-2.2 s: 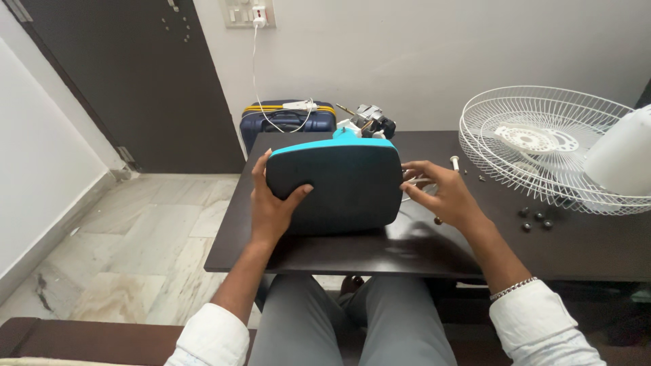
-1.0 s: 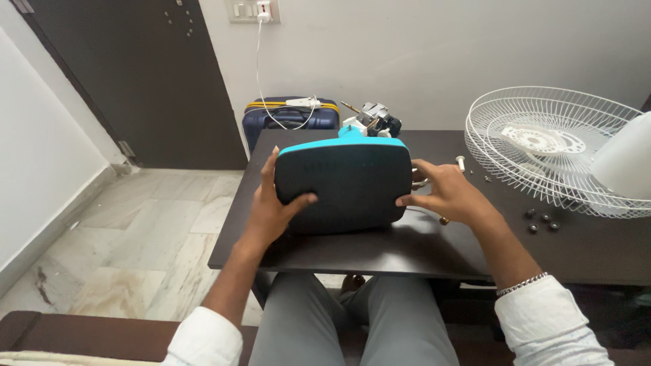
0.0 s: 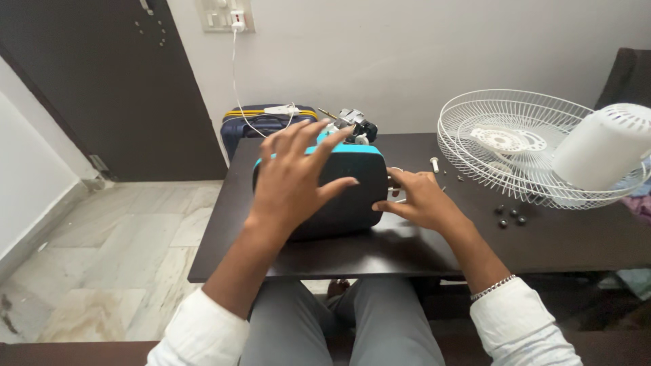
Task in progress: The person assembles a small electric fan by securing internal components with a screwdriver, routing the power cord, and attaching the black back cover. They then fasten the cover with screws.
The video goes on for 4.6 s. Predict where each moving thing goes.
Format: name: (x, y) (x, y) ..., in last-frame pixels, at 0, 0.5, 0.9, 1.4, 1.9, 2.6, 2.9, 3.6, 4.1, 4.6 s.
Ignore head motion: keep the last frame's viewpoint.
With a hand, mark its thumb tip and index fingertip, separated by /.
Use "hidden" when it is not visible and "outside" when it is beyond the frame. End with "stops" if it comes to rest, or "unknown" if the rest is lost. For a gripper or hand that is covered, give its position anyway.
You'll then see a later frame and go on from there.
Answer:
black rubber foot with screw: (501, 224) (501, 224) (500, 223) (499, 222) (444, 185) (367, 160) (371, 163) (376, 164) (375, 159) (375, 158)
left hand: (351, 185)/(344, 131) (364, 176)/(355, 141) stops
right hand: (374, 211)/(377, 177) (376, 214)/(384, 170) (480, 197)/(481, 188) (501, 221)/(511, 220) (441, 191)/(446, 179) (369, 165)/(371, 154) (372, 167)/(372, 159) (381, 169)/(380, 161) (378, 161)/(380, 157) (377, 158)/(390, 152)

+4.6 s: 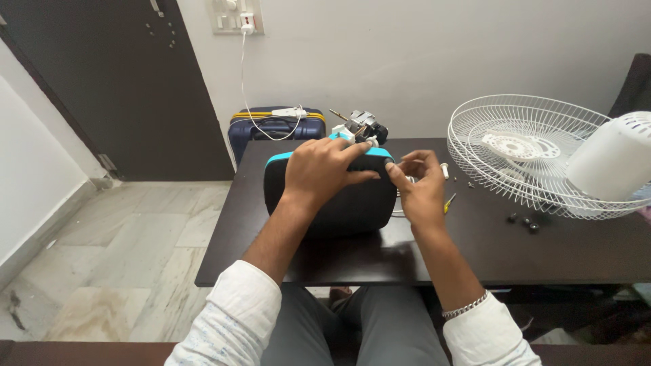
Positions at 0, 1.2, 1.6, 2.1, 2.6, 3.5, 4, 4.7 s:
yellow-handled screwdriver: (448, 206) (448, 206) (447, 211) (455, 214) (449, 193) (419, 200) (411, 198) (401, 195)
left hand: (376, 177)/(366, 143) (386, 168)/(386, 160) (390, 170)/(388, 159) (391, 162)/(388, 158) (388, 171)/(387, 159) stops
right hand: (389, 165)/(403, 158) (430, 169)/(433, 167) (431, 219)/(435, 212) (453, 219)/(457, 203) (437, 197)/(442, 178) (408, 201)/(413, 185) (400, 197)/(409, 192) (392, 193)/(400, 181)

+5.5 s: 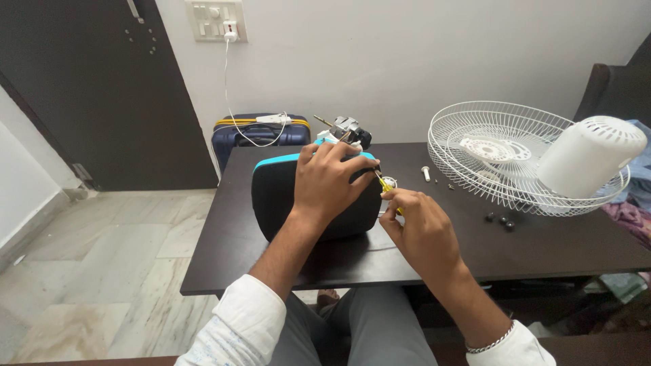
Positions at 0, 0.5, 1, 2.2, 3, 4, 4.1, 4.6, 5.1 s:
right hand: (385, 205)/(396, 201) (383, 208)/(394, 199) (388, 203)/(398, 196) (376, 223)/(379, 204) (384, 208)/(383, 200) (378, 215)/(380, 208) (376, 213)/(384, 196) (394, 210)/(379, 204) (379, 211)/(382, 203)

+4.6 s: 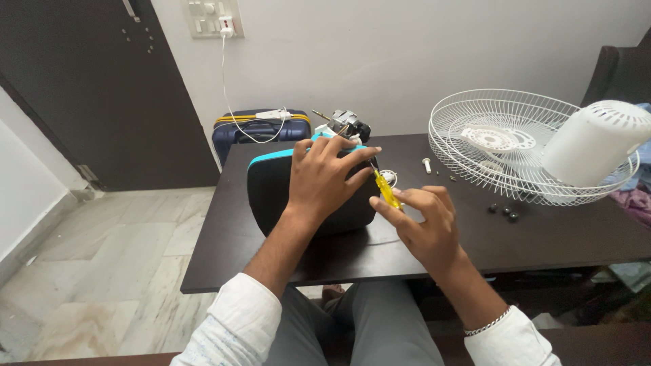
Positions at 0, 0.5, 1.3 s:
right hand: (391, 205)/(375, 200) (375, 207)/(377, 199) (386, 194)/(383, 184)

